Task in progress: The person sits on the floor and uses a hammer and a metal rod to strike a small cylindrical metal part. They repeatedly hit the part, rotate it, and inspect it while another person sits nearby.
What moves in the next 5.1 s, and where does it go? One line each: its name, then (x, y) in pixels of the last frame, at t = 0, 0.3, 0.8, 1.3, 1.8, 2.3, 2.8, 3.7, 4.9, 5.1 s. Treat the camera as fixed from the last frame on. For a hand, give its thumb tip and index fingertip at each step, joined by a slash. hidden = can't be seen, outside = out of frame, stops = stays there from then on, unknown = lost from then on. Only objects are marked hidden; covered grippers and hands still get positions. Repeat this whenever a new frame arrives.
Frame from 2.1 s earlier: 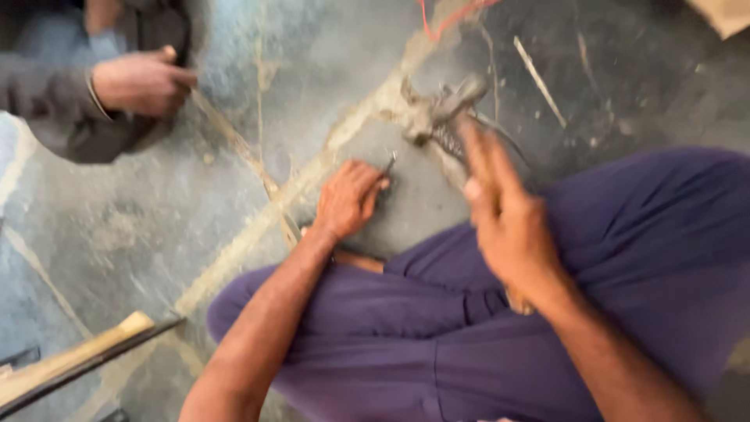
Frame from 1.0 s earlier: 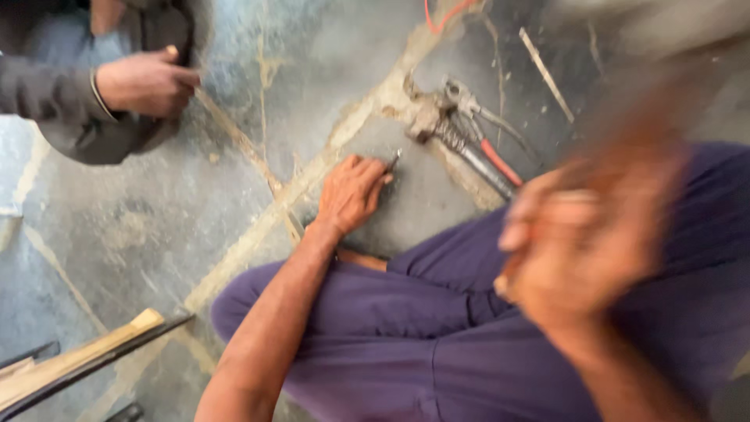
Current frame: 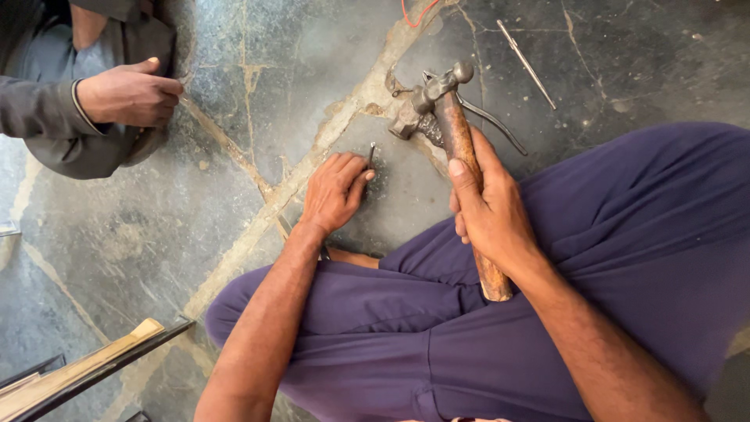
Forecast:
wooden-handled ball-peen hammer: (464, 164) (462, 165) (435, 175) (417, 114) (420, 143) (414, 127) stops
dark cylindrical metal part: (357, 188) (356, 187) hidden hidden hidden (323, 167) (297, 204) (277, 199) (351, 183) (360, 184)
thin metal rod: (370, 158) (369, 157) (363, 162) (370, 156) (368, 161) (367, 165) (383, 178) (380, 233) stops
long metal rod: (526, 64) (526, 64) (526, 64) (526, 64) (526, 64) (526, 64) (526, 64) (485, 42) (366, 172) (336, 222)
left hand: (371, 173)/(366, 166) (370, 173)/(365, 166) (367, 174)/(364, 166) (368, 174)/(363, 169) (382, 193)/(376, 166) (355, 188)/(324, 149) (352, 215)/(285, 172) (229, 198)/(269, 175) (321, 178)/(343, 169) (332, 175)/(355, 170)
right hand: (452, 163)/(459, 122) (449, 166)/(455, 122) (426, 184)/(443, 118) (403, 139)/(411, 87) (390, 176)/(379, 158) (419, 170)/(421, 168) (433, 177)/(430, 175) (457, 75)/(468, 62) (405, 182)/(401, 165) (357, 229)/(343, 211)

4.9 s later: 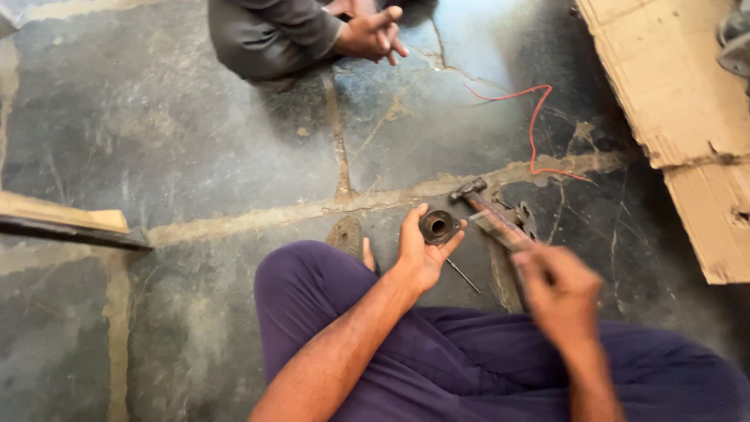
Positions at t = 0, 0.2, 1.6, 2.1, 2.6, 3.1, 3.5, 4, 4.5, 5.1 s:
wooden-handled ball-peen hammer: (506, 227) (506, 227) (506, 227) (506, 227) (506, 227) (506, 227) (506, 227) (576, 224) (610, 308) (618, 327)
dark cylindrical metal part: (438, 226) (439, 232) (491, 248) (487, 245) (489, 247) (490, 250) (494, 240) (482, 214) stops
long metal rod: (498, 231) (468, 245) (523, 255) (530, 261) (521, 259) (511, 252) (505, 246) (493, 214) (498, 221) (502, 222)
left hand: (421, 206)/(440, 214) (426, 210)/(442, 220) (494, 262)/(504, 219) (500, 261)/(490, 230) (497, 261)/(496, 235) (497, 268)/(495, 240) (505, 262)/(487, 238) (497, 236)/(476, 214) stops
right hand: (530, 256)/(533, 245) (476, 261)/(479, 243) (488, 260)/(509, 231) (516, 254)/(524, 248) (508, 252)/(516, 248) (499, 250)/(509, 229) (531, 232)/(554, 212) (558, 263)/(550, 264) (596, 365)/(632, 315) (588, 366)/(619, 327)

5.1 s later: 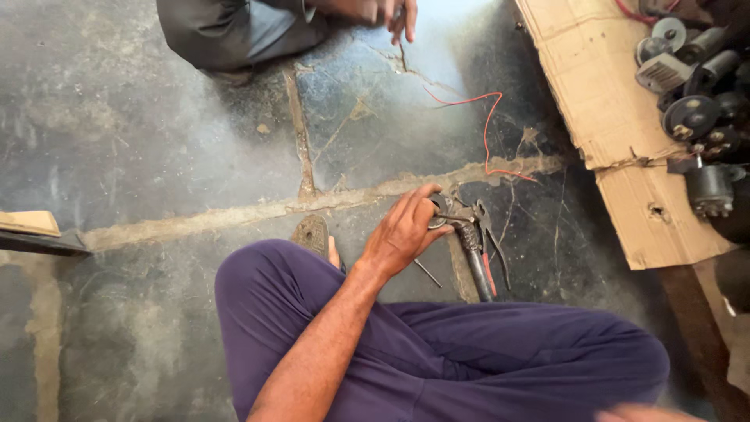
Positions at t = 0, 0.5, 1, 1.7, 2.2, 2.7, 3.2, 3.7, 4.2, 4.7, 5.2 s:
wooden-handled ball-peen hammer: (547, 309) (551, 322) (517, 305) (550, 284) (576, 267) (520, 214) (512, 215) (568, 221) (537, 327) (552, 335) (565, 343)
dark cylindrical metal part: (435, 212) (438, 216) (440, 218) (437, 216) (433, 207) (419, 207) (427, 206) (456, 227) (445, 227) (448, 221) (451, 229)
long metal rod: (451, 217) (453, 219) (452, 222) (452, 219) (432, 206) (391, 179) (390, 173) (465, 228) (458, 233) (457, 228) (457, 234)
left hand: (448, 232)/(428, 211) (450, 234)/(432, 208) (454, 234)/(432, 211) (451, 236)/(432, 212) (449, 226)/(429, 200) (397, 174)/(425, 184) (409, 178)/(423, 184) (469, 241)/(449, 218) (459, 235)/(440, 217) stops
right hand: (522, 344)/(547, 309) (528, 355)/(556, 326) (508, 351)/(533, 317) (510, 346)/(531, 313) (546, 296)/(568, 272) (505, 229)/(523, 218) (499, 237)/(519, 229) (542, 236)/(543, 239) (518, 340)/(552, 302) (530, 341)/(566, 309) (534, 353)/(572, 324)

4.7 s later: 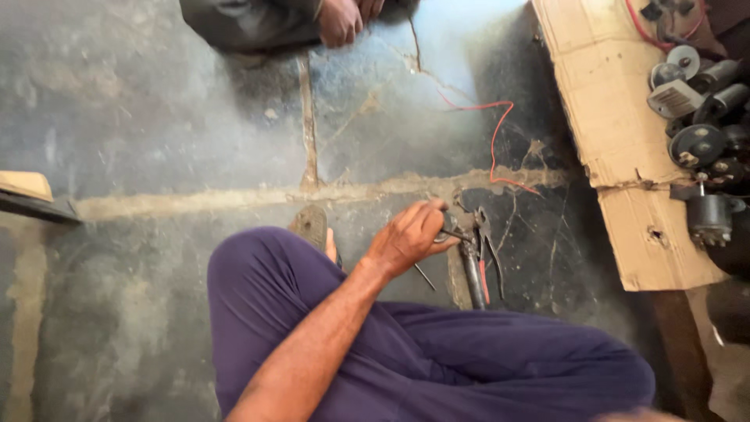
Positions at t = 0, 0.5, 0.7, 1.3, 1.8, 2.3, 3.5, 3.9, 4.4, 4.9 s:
wooden-handled ball-peen hammer: (539, 349) (553, 356) (515, 335) (497, 330) (487, 317) (493, 320) (531, 285) (529, 269) (507, 241) (513, 250)
dark cylindrical metal part: (444, 227) (447, 235) (448, 234) (438, 241) (438, 240) hidden (420, 211) (415, 212) (435, 230) (433, 236)
long metal rod: (452, 234) (452, 241) (458, 243) (450, 238) (446, 235) (446, 237) (391, 181) (413, 181) (419, 177) (465, 259)
left hand: (452, 241)/(435, 221) (455, 244)/(439, 222) (454, 248)/(441, 228) (449, 247)/(440, 224) (446, 248)/(434, 229) (441, 252)/(432, 225) (400, 181)/(420, 192) (404, 180)/(433, 196) (428, 197)/(446, 213) (464, 273)/(450, 255)
right hand: (518, 353)/(556, 324) (521, 365)/(560, 339) (499, 354)/(534, 322) (486, 347)/(511, 312) (483, 336)/(509, 297) (488, 338)/(512, 307) (520, 290)/(520, 280) (523, 272)/(526, 259) (498, 251)/(520, 234) (481, 243)/(479, 226)

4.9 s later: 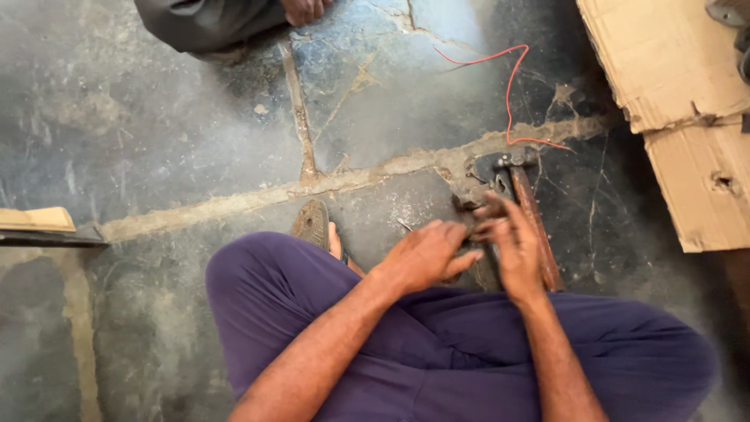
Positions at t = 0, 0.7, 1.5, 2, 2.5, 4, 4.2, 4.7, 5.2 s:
wooden-handled ball-peen hammer: (533, 220) (533, 220) (533, 220) (522, 210) (560, 199) (676, 295) (668, 402) (721, 390) outside
long metal rod: (475, 238) (471, 228) (442, 220) (433, 204) (441, 220) (450, 231) (452, 232) (453, 221) (451, 222)
left hand: (474, 254)/(459, 234) (441, 250)/(441, 199) (434, 231)/(442, 202) (440, 215)/(443, 204) (442, 225)/(447, 216) (442, 235)/(454, 225) (444, 234)/(452, 224) (445, 229)/(454, 217) (445, 228)/(452, 217)
right hand: (489, 219)/(487, 198) (461, 226)/(464, 221) (436, 224)/(443, 215) (510, 208)/(539, 196) (562, 181)/(554, 186) (498, 297)/(518, 254) (489, 301)/(506, 259) (516, 297)/(541, 259) (497, 296)/(517, 258)

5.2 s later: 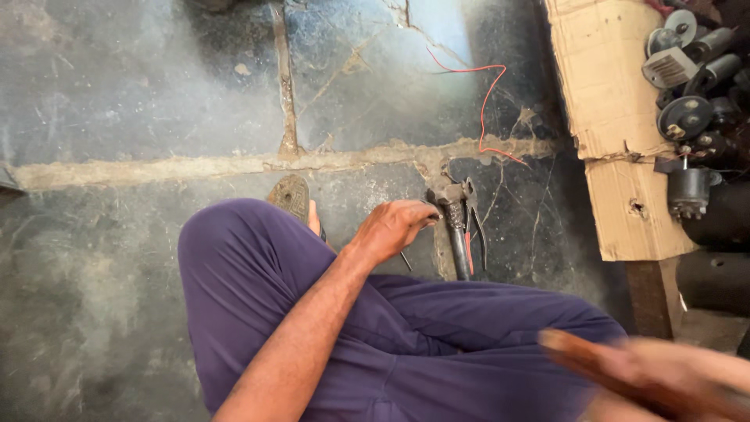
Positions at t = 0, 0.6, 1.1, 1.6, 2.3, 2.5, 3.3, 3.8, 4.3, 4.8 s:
wooden-handled ball-peen hammer: (668, 393) (502, 272) (530, 283) (524, 203) (512, 216) stops
dark cylindrical metal part: (424, 212) (424, 212) (424, 212) (424, 212) (424, 212) (424, 212) (380, 170) (394, 174) (399, 173) (391, 177)
thin metal rod: (405, 260) (405, 260) (405, 260) (405, 260) (405, 260) (405, 260) (405, 260) (405, 260) (405, 260) (400, 223)
long metal rod: (432, 217) (432, 214) (430, 212) (410, 174) (458, 232) (487, 215) (515, 212) (494, 216) hidden hidden
left hand: (427, 221)/(434, 212) (427, 223)/(433, 212) (426, 219)/(432, 209) (423, 186)/(426, 176) (448, 237)/(454, 222) (439, 236)/(440, 189) (365, 145)/(399, 165) (379, 147)/(416, 172) (397, 180)/(387, 157) (379, 195)/(381, 176)
right hand: (480, 284)/(499, 252) (470, 283)/(485, 256) (471, 277)/(488, 250) (508, 197)/(527, 188) (459, 238)/(458, 217) (500, 214)/(497, 208) (538, 208)/(521, 208) (507, 207)/(495, 210) (415, 230)/(418, 225) (393, 250)/(395, 237)

